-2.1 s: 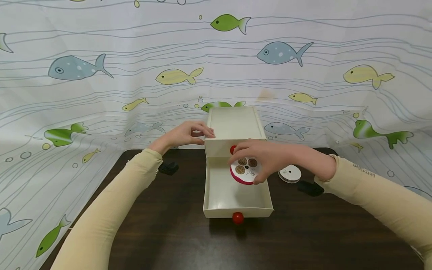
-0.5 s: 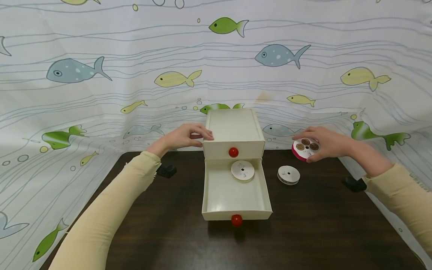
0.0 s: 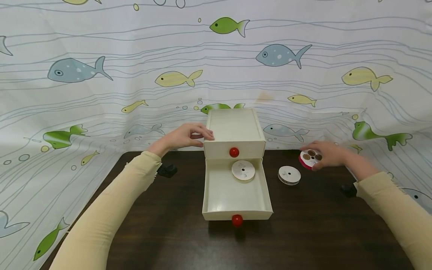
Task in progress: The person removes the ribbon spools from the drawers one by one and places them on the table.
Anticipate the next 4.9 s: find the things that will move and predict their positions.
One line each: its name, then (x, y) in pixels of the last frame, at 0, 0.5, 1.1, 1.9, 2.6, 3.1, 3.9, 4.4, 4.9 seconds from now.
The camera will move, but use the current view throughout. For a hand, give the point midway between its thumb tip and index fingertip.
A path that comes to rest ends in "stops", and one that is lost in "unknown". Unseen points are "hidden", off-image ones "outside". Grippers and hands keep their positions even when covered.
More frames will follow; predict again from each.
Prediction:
white spool of red ribbon: (311, 159) (310, 166) (311, 173) (312, 176) stops
right hand: (304, 160) (304, 168) (305, 173) (307, 178) (307, 175) (299, 163) (284, 140) (261, 143) (237, 159)

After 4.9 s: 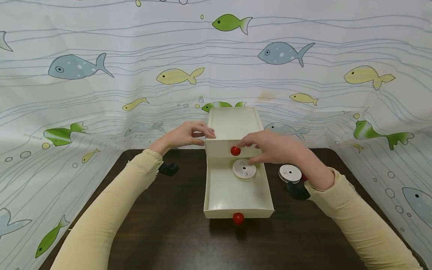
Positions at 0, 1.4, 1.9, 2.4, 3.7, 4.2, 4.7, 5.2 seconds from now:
white spool of pale yellow ribbon: (244, 170) (236, 175) (228, 183) (228, 185) (246, 175) (276, 160) (292, 158) (297, 167)
right hand: (239, 158) (232, 183) (221, 187) (220, 191) (238, 180) (267, 163) (282, 160) (289, 169)

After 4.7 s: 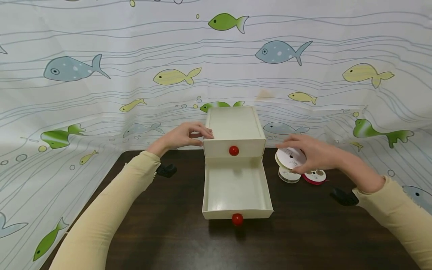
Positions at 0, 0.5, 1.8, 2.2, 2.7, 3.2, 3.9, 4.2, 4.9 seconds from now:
white spool of pale yellow ribbon: (290, 158) (296, 167) (295, 195) stops
right hand: (280, 160) (287, 169) (288, 196) (287, 197) (287, 197) (287, 197) (289, 190) (286, 184) (265, 190)

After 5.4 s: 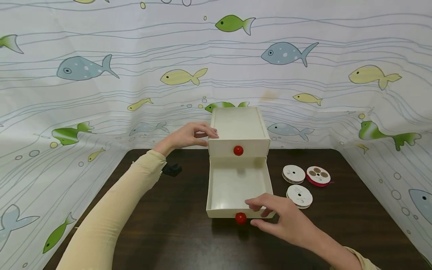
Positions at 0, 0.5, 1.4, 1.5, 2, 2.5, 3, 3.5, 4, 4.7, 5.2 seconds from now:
cream drawer with red knob: (240, 195) (240, 195) (240, 190) (240, 188) (239, 179) (239, 171) (237, 166) stops
right hand: (246, 217) (241, 227) (240, 218) (239, 215) (238, 197) (238, 181) (236, 170) (236, 168) (237, 174) (231, 180) (231, 180)

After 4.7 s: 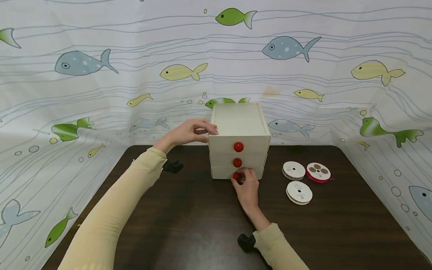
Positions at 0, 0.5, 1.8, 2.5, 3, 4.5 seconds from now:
cream drawer with red knob: (236, 174) (237, 174) (237, 175) (236, 175) (237, 175) (238, 184)
right hand: (231, 177) (231, 177) (231, 176) (231, 177) (230, 178) (233, 196)

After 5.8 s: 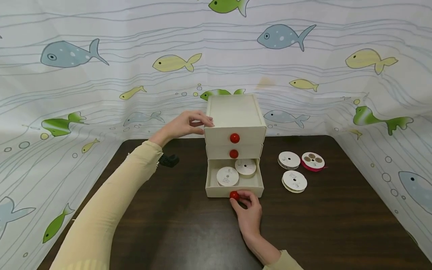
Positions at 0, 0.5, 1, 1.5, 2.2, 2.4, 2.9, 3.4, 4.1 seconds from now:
right hand: (230, 197) (232, 206) (232, 207) (233, 207) (239, 211) (241, 202) (232, 174) (218, 160) (213, 175)

